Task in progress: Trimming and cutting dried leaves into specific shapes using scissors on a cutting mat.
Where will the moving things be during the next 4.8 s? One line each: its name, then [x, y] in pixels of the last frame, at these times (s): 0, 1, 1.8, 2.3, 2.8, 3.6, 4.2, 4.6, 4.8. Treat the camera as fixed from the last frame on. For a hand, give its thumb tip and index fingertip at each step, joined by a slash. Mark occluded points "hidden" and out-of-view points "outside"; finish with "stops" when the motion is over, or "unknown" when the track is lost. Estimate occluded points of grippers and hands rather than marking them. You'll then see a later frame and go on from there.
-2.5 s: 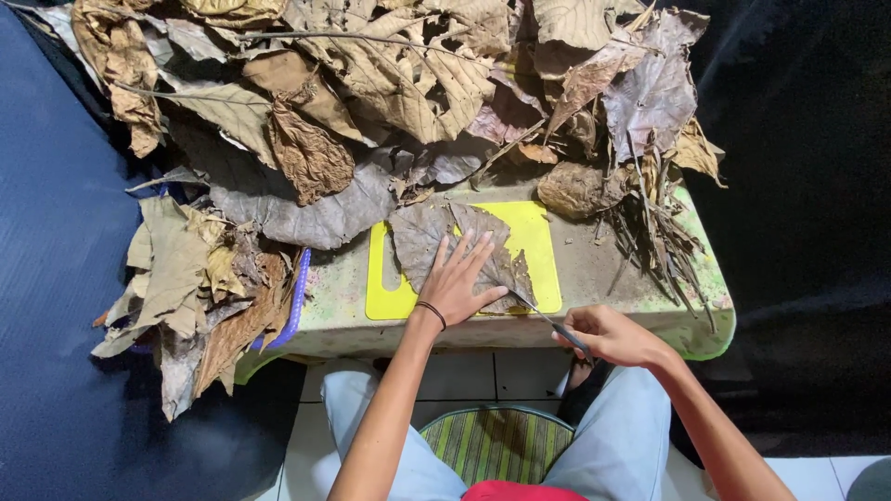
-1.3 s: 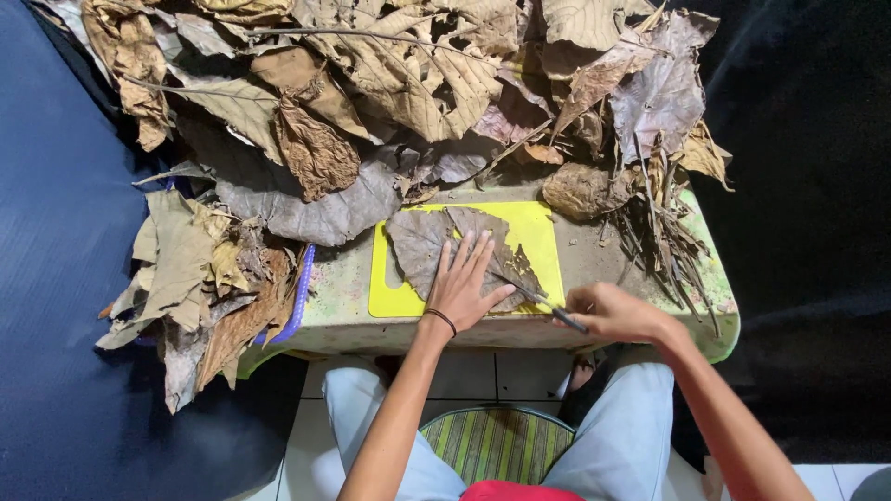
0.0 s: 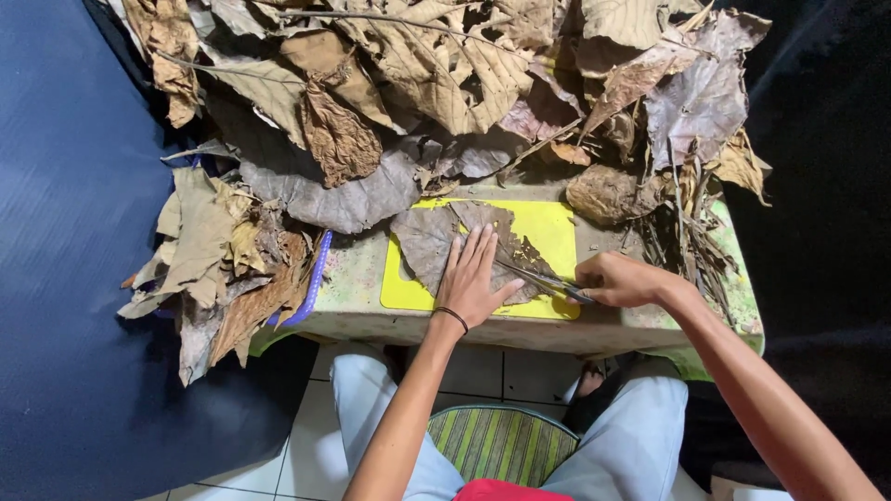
black-handled scissors: [560, 285] [544, 276] [535, 271] [532, 269] [526, 269] [514, 267] [505, 267] stops
left hand: [521, 283]/[495, 234] [491, 283]/[458, 235] [492, 287]/[460, 238] [491, 289]/[459, 237] [492, 292]/[458, 237] [491, 291]/[449, 232] [471, 284]/[433, 238] stops
right hand: [583, 297]/[584, 299] [562, 288]/[581, 297] [558, 284]/[572, 289] [560, 281]/[568, 286] [552, 281]/[561, 287] [537, 278]/[550, 281] [525, 278]/[537, 281] stops

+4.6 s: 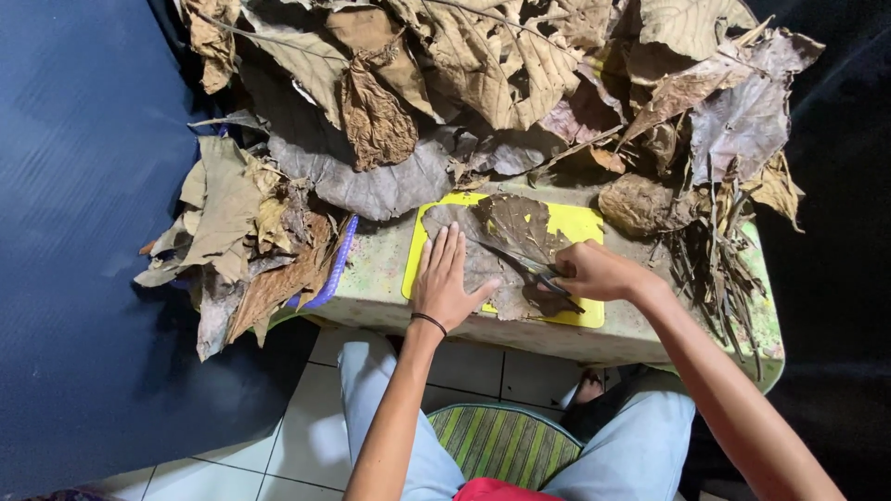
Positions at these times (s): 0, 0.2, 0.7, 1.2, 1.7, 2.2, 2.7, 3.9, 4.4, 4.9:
black-handled scissors: [535, 269] [533, 268] [522, 261] [515, 260] [512, 259] [502, 253] [496, 252] [476, 242] stops
right hand: [556, 286]/[567, 289] [556, 289]/[568, 293] [546, 281]/[559, 282] [541, 280]/[551, 278] [538, 280]/[552, 277] [526, 268]/[538, 268] [516, 270]/[531, 273] [496, 257]/[508, 258] stops

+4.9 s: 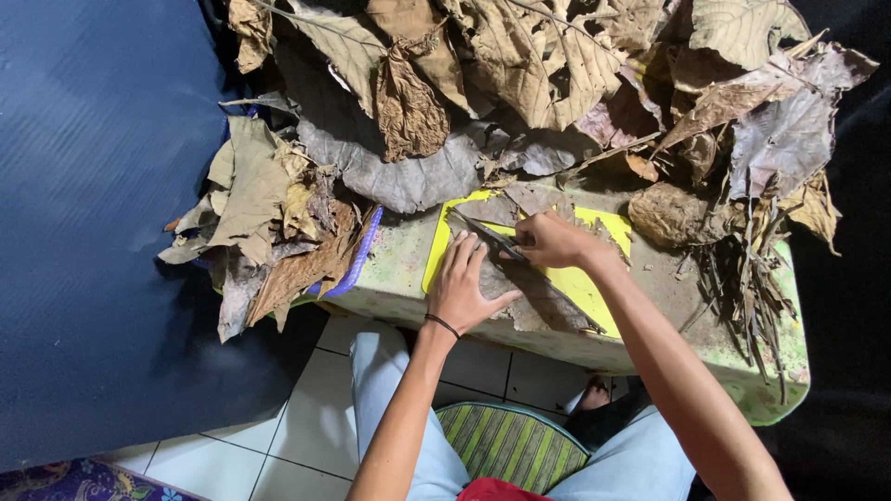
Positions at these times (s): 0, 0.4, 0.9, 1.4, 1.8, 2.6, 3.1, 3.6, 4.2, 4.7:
black-handled scissors: [498, 241] [545, 262] [631, 314] [650, 329] [650, 333] [630, 313] [628, 310] [628, 308] [613, 299] [610, 296]
right hand: [522, 255]/[530, 255] [567, 280]/[577, 280] [659, 344]/[661, 344] [676, 357]/[684, 361] [665, 357]/[682, 367] [650, 341]/[662, 346] [649, 333]/[656, 338] [642, 329]/[652, 336] [637, 318]/[643, 325] [629, 318]/[640, 324]

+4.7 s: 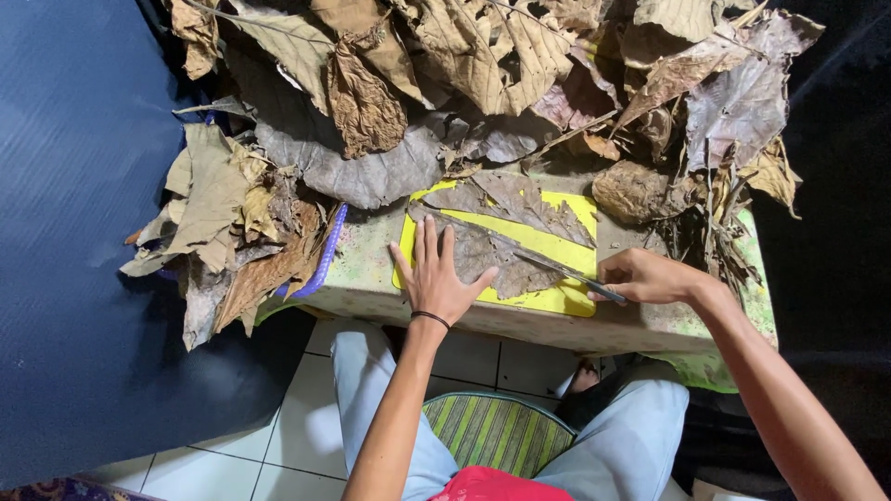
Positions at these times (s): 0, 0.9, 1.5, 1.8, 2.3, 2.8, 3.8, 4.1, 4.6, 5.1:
black-handled scissors: [578, 277] [571, 275] [560, 272] [561, 272] [561, 270] [553, 268] [538, 264] [538, 264] [530, 261] [524, 257]
right hand: [597, 297]/[609, 302] [586, 294]/[600, 300] [581, 289]/[590, 294] [583, 286]/[590, 291] [581, 290]/[593, 296] [574, 284]/[583, 289] [565, 281]/[568, 284] [561, 280]/[568, 283] [552, 280]/[569, 280] [548, 277]/[560, 279]

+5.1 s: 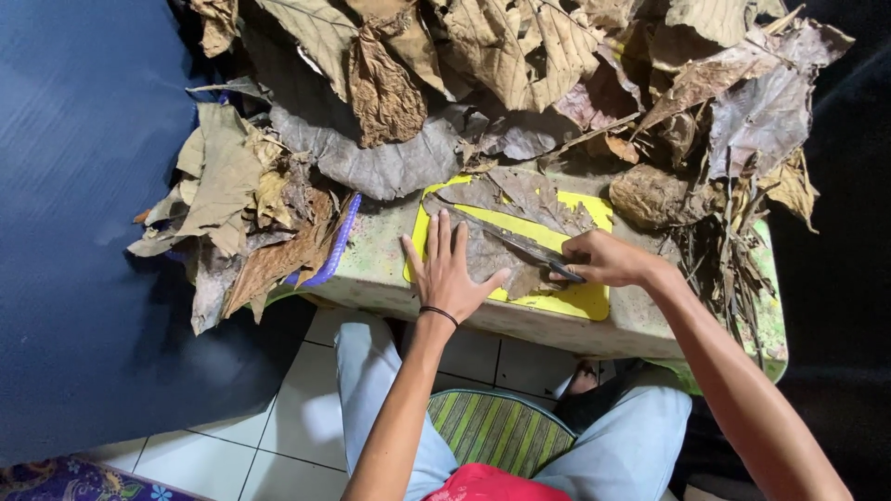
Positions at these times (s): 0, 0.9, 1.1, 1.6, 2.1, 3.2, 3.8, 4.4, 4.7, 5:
black-handled scissors: [537, 255] [536, 249] [551, 252] [528, 247] [524, 247] [506, 239] [501, 238] [492, 229] stops
right hand: [561, 276]/[572, 278] [552, 266]/[570, 273] [567, 269]/[584, 278] [543, 261]/[554, 271] [546, 265]/[556, 267] [526, 258]/[541, 260] [516, 256]/[534, 256] [505, 247]/[523, 247] stops

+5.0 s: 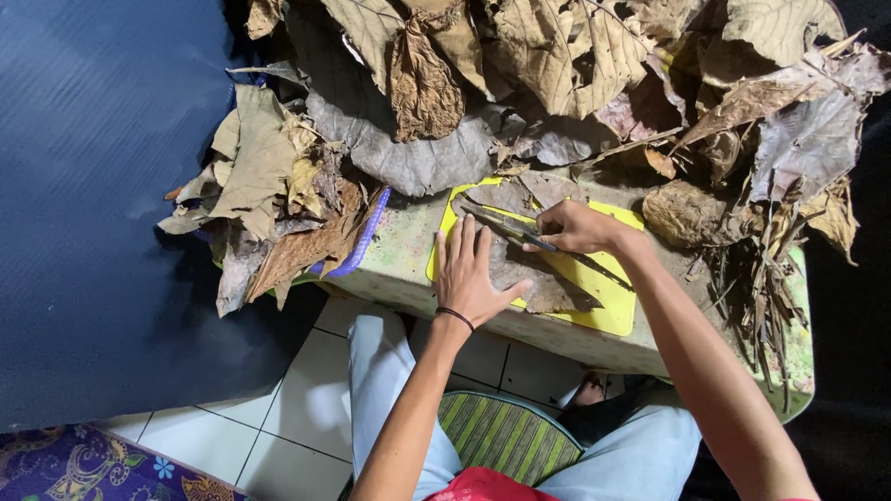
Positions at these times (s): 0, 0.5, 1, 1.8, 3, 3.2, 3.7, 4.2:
black-handled scissors: [517, 231] [516, 230] [515, 230] [508, 229] [575, 258] [573, 257] [577, 265] [600, 272]
right hand: [534, 248]/[551, 250] [532, 249]/[549, 249] [529, 249]/[548, 248] [518, 246]/[534, 245] [598, 285]/[610, 274] [595, 285]/[610, 270] [595, 292]/[614, 287] [615, 297]/[633, 277]

